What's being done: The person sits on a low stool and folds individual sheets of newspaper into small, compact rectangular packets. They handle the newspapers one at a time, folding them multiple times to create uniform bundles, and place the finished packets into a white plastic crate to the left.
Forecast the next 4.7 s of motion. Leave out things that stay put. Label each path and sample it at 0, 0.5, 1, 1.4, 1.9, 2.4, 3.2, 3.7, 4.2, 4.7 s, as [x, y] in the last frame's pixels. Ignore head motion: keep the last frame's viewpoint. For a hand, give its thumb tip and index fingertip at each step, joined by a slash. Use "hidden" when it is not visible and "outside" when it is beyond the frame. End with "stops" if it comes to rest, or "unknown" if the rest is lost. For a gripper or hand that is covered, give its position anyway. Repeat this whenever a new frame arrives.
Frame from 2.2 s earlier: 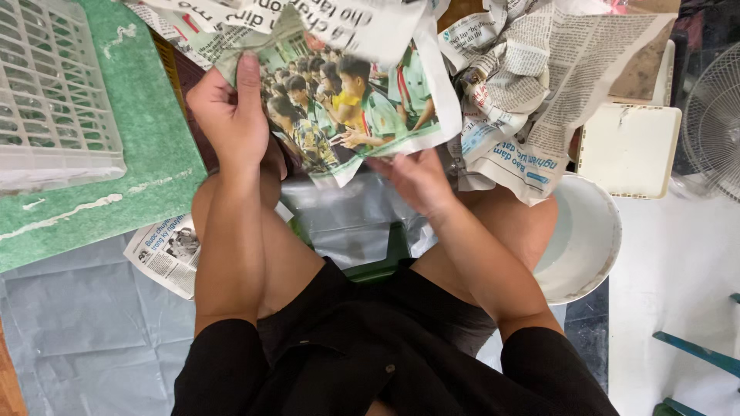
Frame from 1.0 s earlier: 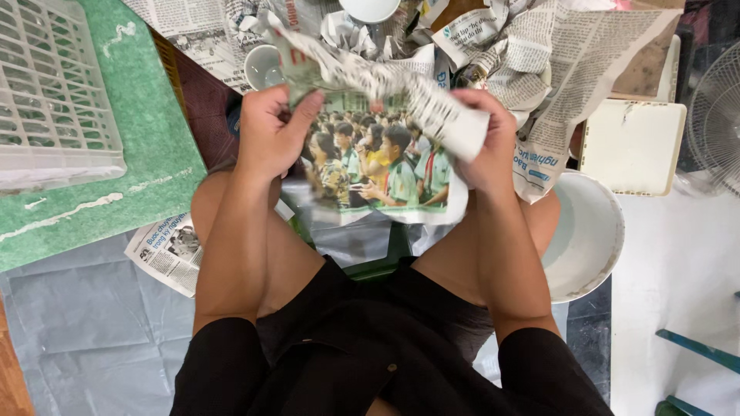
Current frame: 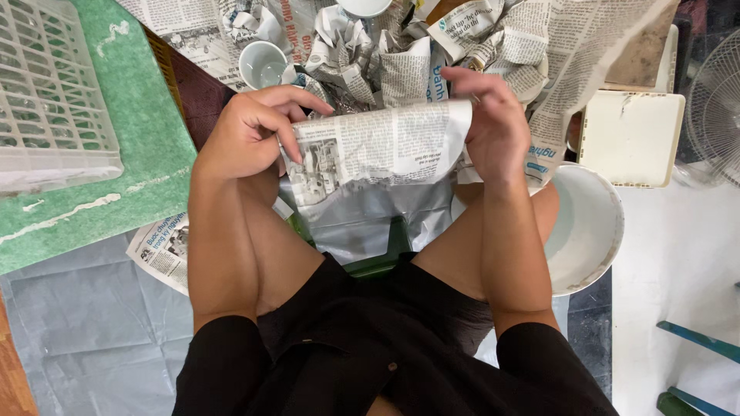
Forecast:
newspaper sheet with a color photo of schoolchildren: [376, 150] [375, 166] [402, 163] [406, 150] [411, 154] [420, 147] [399, 112] [398, 147] [387, 142] [387, 154]
left hand: [278, 141]/[299, 156] [358, 169]/[360, 134] [380, 158]/[375, 147] [355, 151]/[350, 146] [366, 152]/[364, 148] [390, 159]/[385, 143] [367, 128]/[371, 116] [351, 120]/[355, 109] [322, 110]/[346, 100] [359, 130]/[361, 117]
right hand: [483, 97]/[466, 87] [418, 150]/[421, 137] [461, 107]/[451, 104] [483, 97]/[476, 96] [481, 97]/[476, 88] [456, 130]/[512, 81] [401, 128]/[403, 110] [426, 121]/[432, 101] [419, 113]/[426, 84] [426, 109]/[423, 108]

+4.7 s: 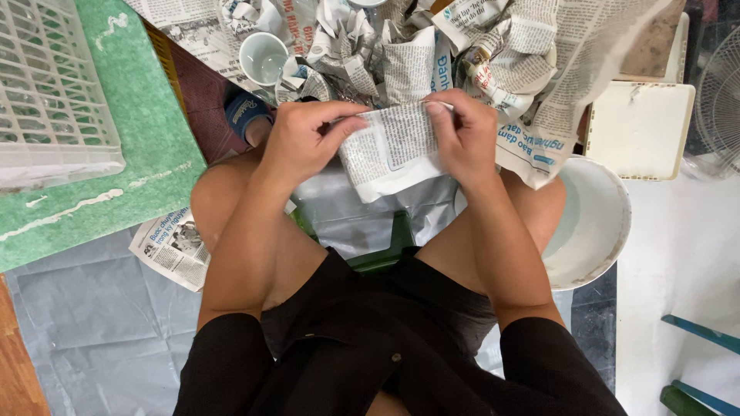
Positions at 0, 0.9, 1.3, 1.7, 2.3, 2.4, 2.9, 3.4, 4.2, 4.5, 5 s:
newspaper sheet with a color photo of schoolchildren: [391, 148] [387, 103] [386, 108] [397, 119] [391, 130] [389, 129] [396, 134] [401, 140] [390, 136] [388, 133] [380, 133]
left hand: [363, 123]/[364, 110] [365, 104]/[360, 98] [364, 110]/[364, 94] [367, 126]/[371, 107] [344, 125]/[357, 134] [346, 118]/[358, 129] [380, 125]/[382, 112] [381, 136]/[386, 132] [375, 132]/[382, 114] [353, 132]/[376, 136] [369, 121]/[369, 107]
right hand: [431, 102]/[428, 101] [410, 126]/[405, 94] [412, 126]/[409, 102] [413, 123]/[414, 110] [418, 113]/[419, 87] [410, 117]/[405, 100] [404, 127]/[408, 107] [430, 105]/[424, 104] [397, 132]/[399, 119] [425, 131]/[405, 104] [390, 136]/[387, 113]

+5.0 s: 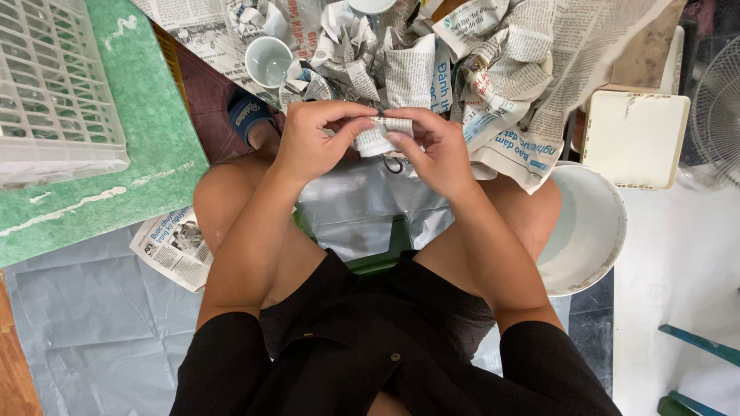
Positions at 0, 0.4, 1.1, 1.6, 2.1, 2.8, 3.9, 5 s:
newspaper sheet with a color photo of schoolchildren: [382, 135] [371, 151] hidden hidden hidden hidden hidden hidden
newspaper sheet with red lettering on a pale green ad: hidden outside outside outside [14, 121] outside [390, 93] [404, 81]
left hand: [371, 123]/[371, 110] [360, 133]/[363, 127] outside outside [57, 158]/outside outside [377, 110]/[368, 50] [370, 102]/[358, 58]
right hand: [392, 139]/[389, 116] [387, 137]/[378, 124] [291, 260]/[270, 248] [265, 290]/[250, 291] [241, 334]/[225, 330] [245, 319]/[231, 313] [414, 103]/[414, 47] [437, 85]/[463, 38]

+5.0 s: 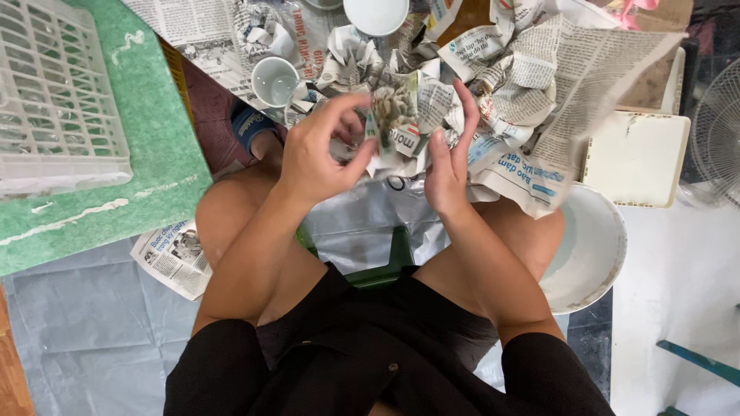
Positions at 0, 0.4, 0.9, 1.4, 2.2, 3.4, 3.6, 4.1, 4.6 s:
newspaper sheet with red lettering on a pale green ad: [405, 121] [396, 126] [394, 138] [394, 140] [378, 141] [362, 151] [368, 153] stops
clear bluish drinking glass: hidden hidden hidden [399, 166] [158, 17] [203, 11] stops
left hand: [373, 144]/[364, 107] [372, 160]/[354, 98] [343, 107]/[342, 95] [382, 168]/[388, 161] outside/[163, 9] [206, 51]/[131, 9] outside/[144, 3] [355, 116]/[351, 97] [347, 111]/[337, 94]
right hand: [436, 129]/[459, 87] [432, 129]/[450, 86] [463, 115]/[450, 80] [449, 138]/[436, 93] [460, 125]/[443, 83] [436, 127]/[417, 88] [441, 126]/[419, 87] [423, 134]/[444, 81] [418, 133]/[420, 104]

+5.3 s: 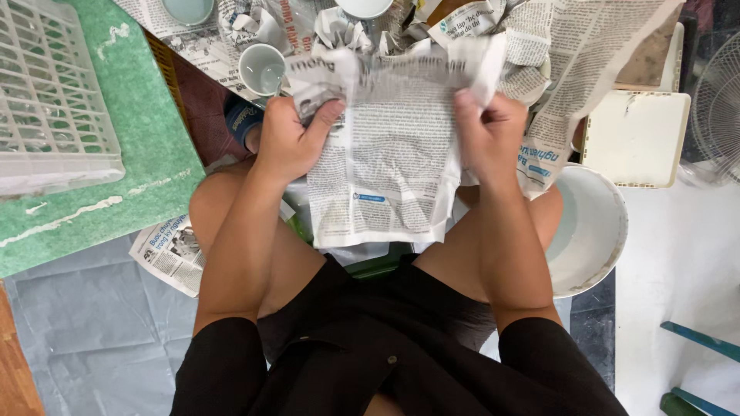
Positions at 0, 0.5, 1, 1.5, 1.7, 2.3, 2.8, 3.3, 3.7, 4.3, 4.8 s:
newspaper sheet with red lettering on a pale green ad: [387, 144] [374, 161] [356, 136] [370, 140] [383, 160] [369, 132] [379, 152] [365, 155] [380, 158] [395, 142] [388, 175]
left hand: [340, 103]/[338, 97] [342, 115]/[342, 109] [309, 85]/[309, 84] [327, 131]/[329, 89] [340, 132]/[338, 112] [293, 131]/[312, 133] [363, 144]/[363, 116] [371, 143]/[364, 135] [381, 147]/[369, 137] [335, 131]/[334, 119] [399, 174]/[387, 145]
right hand: [462, 94]/[455, 106] [473, 76]/[486, 58] [417, 117]/[419, 102] [440, 106]/[444, 92] [461, 103]/[458, 92] [424, 107]/[436, 86] [411, 133]/[421, 104] [402, 135]/[406, 118] [408, 124]/[408, 112] [481, 92]/[474, 89] [403, 136]/[399, 128]

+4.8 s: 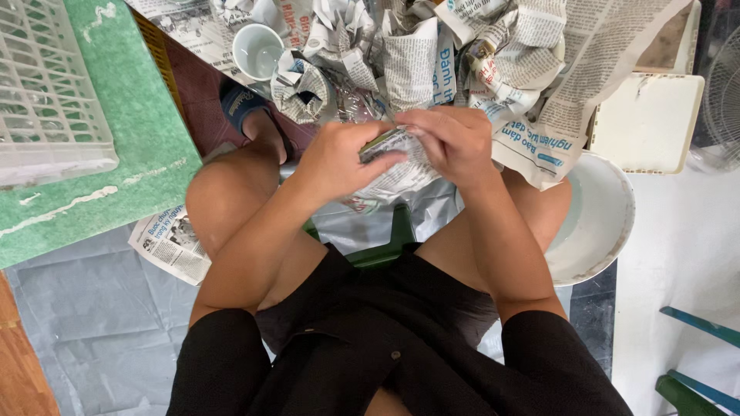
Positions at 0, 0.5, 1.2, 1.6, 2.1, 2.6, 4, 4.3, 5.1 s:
newspaper sheet with red lettering on a pale green ad: [393, 165] [403, 141] [406, 165] [393, 95] [401, 144] [386, 122] [413, 135] [397, 160] [390, 133]
left hand: [405, 165]/[392, 134] [365, 149]/[354, 146] [389, 168]/[373, 169] [364, 108]/[361, 101] [351, 118]/[359, 112] [321, 111]/[347, 116] [353, 123]/[338, 120] [403, 172]/[402, 124] [367, 122]/[372, 110]
right hand: [409, 124]/[405, 115] [480, 77]/[474, 70] [433, 106]/[436, 88] [404, 120]/[408, 97] [426, 128]/[430, 115] [441, 100]/[424, 75] [461, 85]/[459, 84] [402, 126]/[408, 109] [413, 117]/[414, 99]

